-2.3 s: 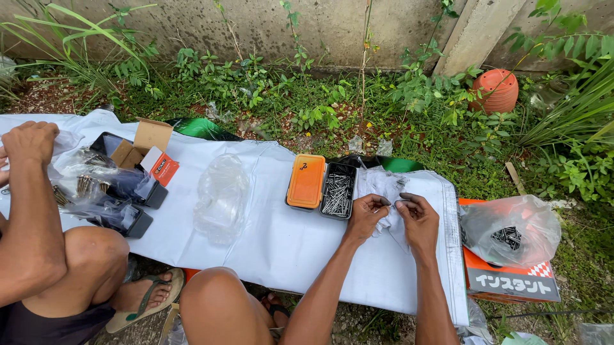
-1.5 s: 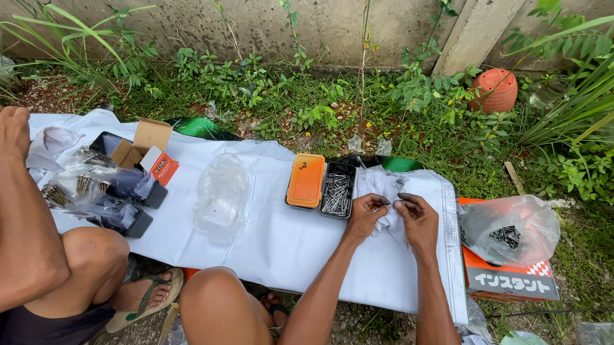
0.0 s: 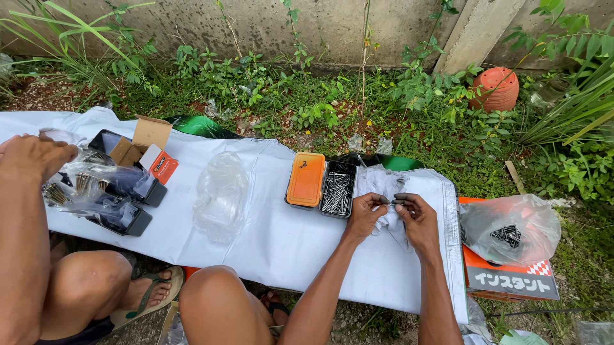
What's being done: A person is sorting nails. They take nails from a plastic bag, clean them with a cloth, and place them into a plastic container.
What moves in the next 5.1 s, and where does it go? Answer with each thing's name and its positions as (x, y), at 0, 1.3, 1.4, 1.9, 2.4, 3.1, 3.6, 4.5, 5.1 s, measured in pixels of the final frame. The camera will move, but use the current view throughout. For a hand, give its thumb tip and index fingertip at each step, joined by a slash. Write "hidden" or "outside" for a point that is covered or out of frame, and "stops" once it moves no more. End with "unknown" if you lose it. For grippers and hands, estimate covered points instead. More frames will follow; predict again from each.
small bunch of metal nails: (394, 202) (394, 200) (398, 201) (398, 200) (394, 201) (398, 201) (399, 200) (405, 200) (417, 203)
right hand: (395, 204)/(395, 194) (392, 202)/(395, 191) (399, 200)/(402, 189) (396, 200)/(402, 190) (392, 203)/(392, 192) (397, 201)/(401, 191) (400, 200)/(402, 189) (404, 197)/(407, 188) (411, 195)/(415, 186)

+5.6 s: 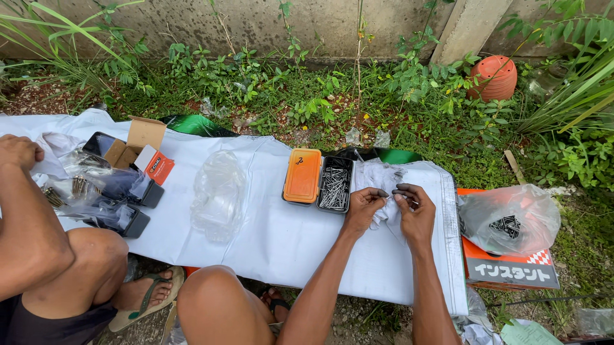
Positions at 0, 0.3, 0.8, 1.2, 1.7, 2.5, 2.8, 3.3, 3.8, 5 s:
small bunch of metal nails: (400, 196) (396, 196) (400, 194) (395, 195) (399, 194) (397, 196) (396, 196) (391, 195) (400, 195) (349, 175)
right hand: (396, 194)/(398, 184) (392, 195)/(394, 185) (398, 194)/(404, 184) (393, 196)/(396, 187) (401, 192)/(405, 182) (396, 195)/(399, 186) (402, 195)/(406, 184) (392, 196)/(395, 187) (401, 195)/(404, 186) (344, 177)/(343, 167)

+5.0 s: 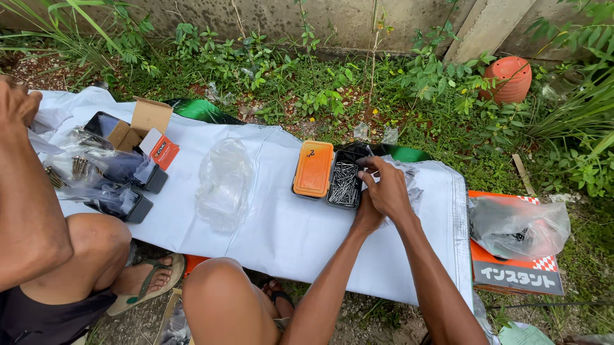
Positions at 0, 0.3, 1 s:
left hand: (393, 197)/(393, 189) (405, 195)/(402, 187) (402, 200)/(403, 197)
right hand: (358, 173)/(356, 162) (397, 169)/(395, 161) (519, 222)/(507, 214)

